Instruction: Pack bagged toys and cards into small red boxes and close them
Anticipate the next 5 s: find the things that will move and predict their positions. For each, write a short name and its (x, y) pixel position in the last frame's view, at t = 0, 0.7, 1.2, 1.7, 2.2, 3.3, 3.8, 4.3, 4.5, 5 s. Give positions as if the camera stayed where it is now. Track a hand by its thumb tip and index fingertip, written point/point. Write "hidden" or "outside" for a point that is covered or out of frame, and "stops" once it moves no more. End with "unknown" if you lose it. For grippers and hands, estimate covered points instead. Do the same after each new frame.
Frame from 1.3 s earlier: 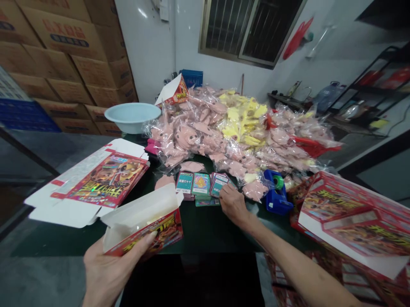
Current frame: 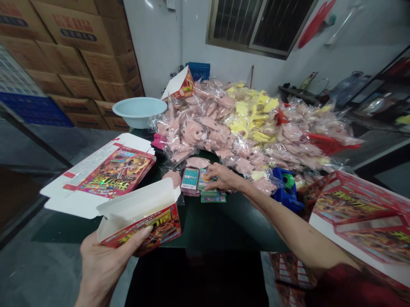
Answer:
small red printed box: (142, 222) (203, 218) (219, 221) (217, 215) (219, 206) (222, 215) (223, 216) (218, 210) (217, 212) (214, 210)
bunch of picture cards: (209, 177) (265, 166) hidden hidden hidden hidden hidden hidden hidden hidden
left hand: (148, 228)/(137, 220) (200, 230)/(197, 215) (221, 238)/(218, 214) (218, 226)/(190, 191) (197, 211)/(206, 202) (207, 210)/(208, 203) (203, 215)/(209, 209) (211, 216)/(209, 205) (215, 218)/(208, 202) (214, 216)/(207, 199)
right hand: (204, 189)/(210, 185) (275, 176)/(288, 148) (272, 238)/(240, 226) (237, 230)/(245, 205) (236, 210)/(239, 194) (244, 214)/(241, 206) (244, 226)/(240, 212) (267, 214)/(272, 199) (307, 201)/(304, 200) (297, 190)/(295, 190)

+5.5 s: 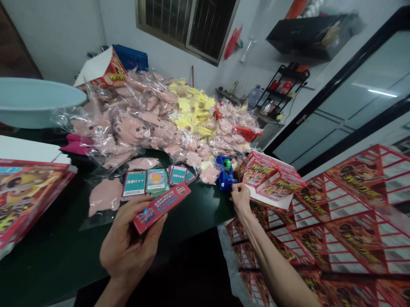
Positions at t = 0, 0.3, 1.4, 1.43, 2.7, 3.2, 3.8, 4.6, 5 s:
small red printed box: (162, 209) (161, 205) (166, 209) (166, 209) (272, 194) (282, 168) (273, 169) hidden hidden
small red printed box: (22, 196) (22, 196) (22, 196) (22, 196) hidden hidden hidden outside outside
left hand: (162, 217)/(146, 202) (158, 213)/(145, 200) (160, 221)/(171, 207) (158, 221)/(171, 206) (269, 181)/(267, 167) (273, 165)/(285, 160) (260, 169)/(265, 166) outside (9, 229)/outside
right hand: (231, 181)/(231, 181) (220, 197)/(219, 203) (174, 207)/(190, 193) (173, 207)/(189, 193) (290, 202)/(279, 191) (295, 174)/(295, 165) (284, 178)/(284, 169) (49, 179)/(30, 173) outside

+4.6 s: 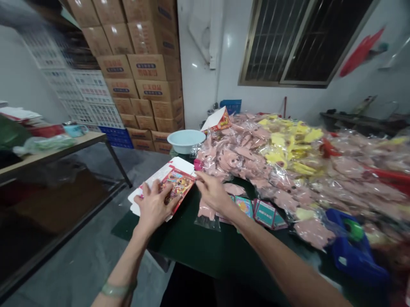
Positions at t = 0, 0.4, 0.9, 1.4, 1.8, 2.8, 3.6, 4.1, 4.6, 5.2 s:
small red printed box: (173, 187) (166, 196) (317, 270) (293, 236) (309, 245) (293, 233) (298, 233) (316, 234) (323, 243) (321, 250)
left hand: (177, 195)/(174, 185) (181, 203)/(164, 181) (285, 262)/(272, 250) (269, 241)/(251, 215) (278, 235)/(253, 193) (271, 223)/(254, 191) (262, 237)/(263, 222) (265, 225)/(265, 207) (265, 231)/(282, 237) (279, 237)/(289, 231)
right hand: (198, 183)/(192, 178) (176, 171)/(177, 166) (290, 234)/(293, 234) (298, 233)/(306, 212) (305, 242)/(306, 208) (302, 268)/(310, 244) (307, 245)/(302, 228) (332, 254)/(330, 233) (325, 257)/(316, 235) (325, 260)/(315, 243)

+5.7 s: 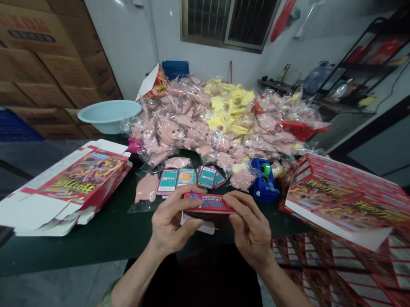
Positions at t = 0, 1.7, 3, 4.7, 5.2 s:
left hand: (201, 215)/(204, 204) (202, 210)/(200, 203) (207, 215)/(212, 207) unknown
right hand: (231, 214)/(224, 200) (263, 196)/(263, 200) (204, 218)/(208, 236) (221, 145)/(223, 144) (216, 126)/(219, 122)

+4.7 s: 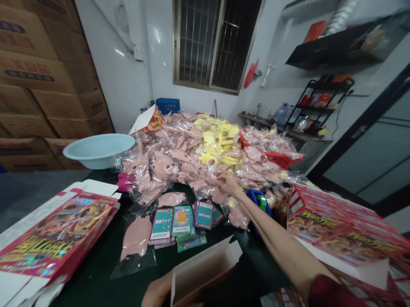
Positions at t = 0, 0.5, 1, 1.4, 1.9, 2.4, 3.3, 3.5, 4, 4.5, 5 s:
small red printed box: hidden hidden hidden (211, 281) (207, 299) (218, 295) (205, 287) (211, 265) (211, 277) (201, 269) outside
bagged yellow toy: (211, 157) (210, 155) (216, 147) (241, 257) (264, 252) (244, 278) (224, 284) (217, 286) (204, 290) (193, 273) hidden
right hand: (217, 178)/(219, 177) (211, 160)/(213, 156) (226, 155)/(223, 150) (261, 240)/(243, 243) (280, 234)/(267, 245) (263, 269)/(262, 289) (221, 295)/(212, 293) (257, 272)/(246, 265) outside/(212, 296) (223, 270)/(232, 245) (239, 240)/(232, 226)

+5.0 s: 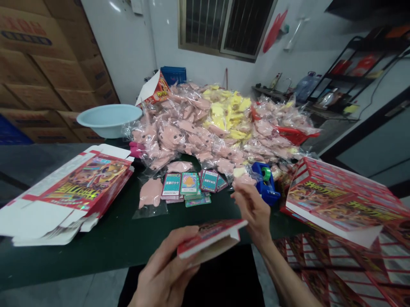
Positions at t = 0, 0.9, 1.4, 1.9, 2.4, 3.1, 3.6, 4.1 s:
small red printed box: (211, 239) (212, 243) (212, 242) (215, 242) (213, 240) (207, 217) (201, 219) (204, 216)
bunch of picture cards: (209, 180) (208, 180) (208, 181) (190, 182) (189, 182) (216, 214) (212, 212) (212, 218)
left hand: (190, 257)/(196, 239) (191, 268)/(199, 250) (189, 267)/(198, 257) (191, 272)/(198, 258) (190, 268)/(198, 253) (192, 228)/(186, 209) (192, 226)/(188, 206) (196, 233)/(185, 213)
right hand: (238, 196)/(232, 186) (215, 187)/(211, 191) (214, 178)/(207, 175) (188, 197)/(190, 187) (187, 184)/(190, 189) (232, 211)/(225, 194) (220, 211)/(204, 193) (212, 223)/(203, 197)

